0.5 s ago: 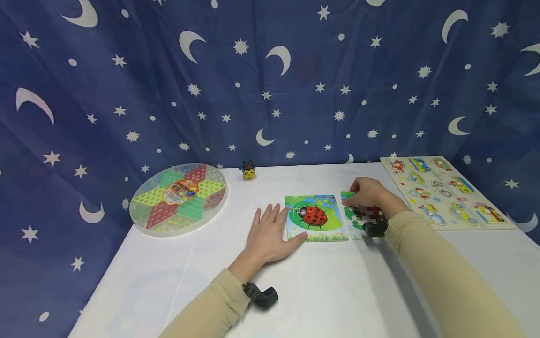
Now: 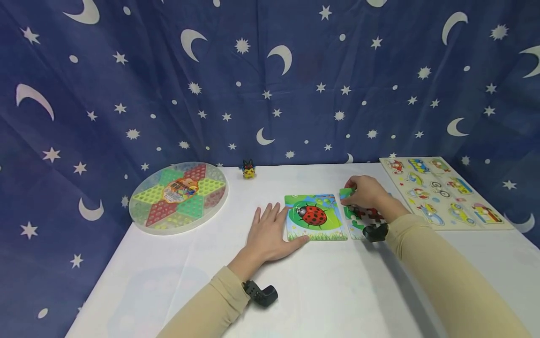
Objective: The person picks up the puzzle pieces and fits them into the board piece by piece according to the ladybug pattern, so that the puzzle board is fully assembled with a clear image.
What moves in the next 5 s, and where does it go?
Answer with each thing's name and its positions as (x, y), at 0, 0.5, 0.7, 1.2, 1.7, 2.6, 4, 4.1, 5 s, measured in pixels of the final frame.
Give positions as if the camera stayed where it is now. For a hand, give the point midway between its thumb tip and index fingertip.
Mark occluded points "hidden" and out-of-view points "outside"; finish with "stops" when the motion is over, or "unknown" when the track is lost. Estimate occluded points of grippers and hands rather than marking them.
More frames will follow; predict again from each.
green corner puzzle piece: (346, 192) (344, 189) (339, 189) (323, 195) (313, 196) (297, 200) stops
right hand: (343, 195) (340, 190) (337, 189) (325, 195) (314, 196) (304, 202) (308, 195) (313, 193) (346, 193)

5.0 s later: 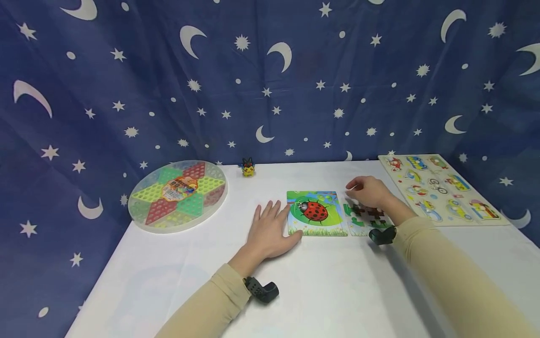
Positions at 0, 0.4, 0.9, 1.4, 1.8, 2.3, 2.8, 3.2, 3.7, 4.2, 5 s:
blue and green edge puzzle piece: (364, 193) (364, 193) (363, 193) (364, 193) (362, 193) (363, 192) (360, 191) (359, 191) (355, 189) (349, 188) (336, 192)
right hand: (346, 190) (356, 193) (366, 193) (366, 193) (365, 194) (364, 193) (364, 188) (360, 189) (356, 186) (348, 185) (336, 190)

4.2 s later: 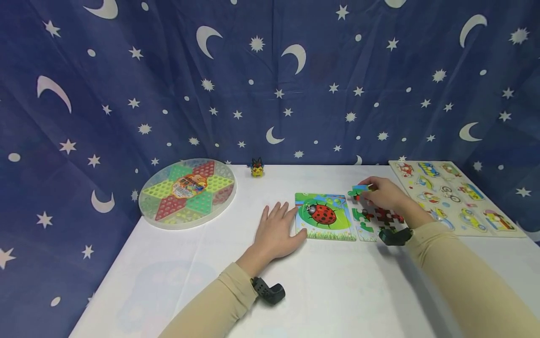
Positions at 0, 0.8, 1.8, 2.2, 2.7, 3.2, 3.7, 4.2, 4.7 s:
blue and green edge puzzle piece: (359, 192) (346, 196) (330, 197) (325, 199) (322, 199) stops
right hand: (358, 189) (345, 194) (330, 196) (327, 197) (323, 198) (322, 200) (326, 201) (325, 202) (335, 192)

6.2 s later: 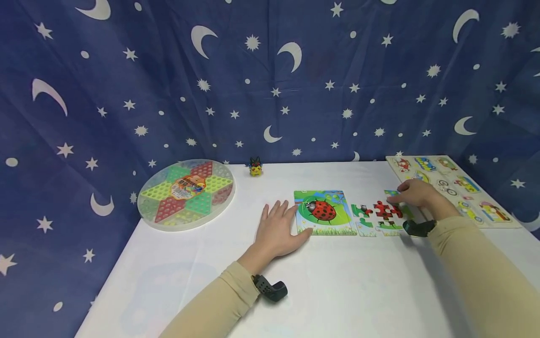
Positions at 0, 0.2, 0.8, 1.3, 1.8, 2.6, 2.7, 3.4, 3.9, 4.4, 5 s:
blue corner puzzle piece: (391, 194) (391, 194) (392, 192) (393, 190) (375, 189) (355, 192) (353, 192) (343, 196) (338, 197) stops
right hand: (394, 196) (394, 196) (394, 195) (394, 190) (377, 185) (357, 190) (355, 191) (346, 194) (339, 196) (335, 197) (332, 198)

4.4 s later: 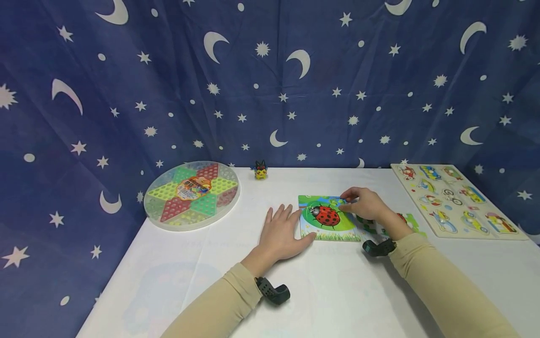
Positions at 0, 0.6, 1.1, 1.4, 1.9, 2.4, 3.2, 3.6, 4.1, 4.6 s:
ladybug head puzzle piece: (364, 217) (364, 217) (364, 217) (364, 217) (364, 217) (365, 216) (367, 215) (364, 214) (359, 209) (346, 211)
right hand: (339, 203) (337, 204) (340, 201) (345, 202) (355, 207) (363, 214) (367, 218) (365, 215) (363, 208) (351, 211)

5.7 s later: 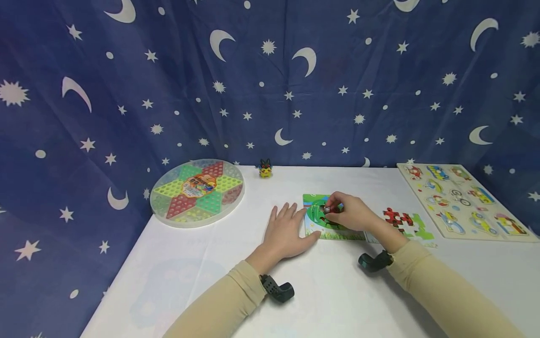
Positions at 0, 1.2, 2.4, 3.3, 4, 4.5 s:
right hand: (326, 213) (320, 213) (342, 210) (372, 212) (391, 215) (395, 220)

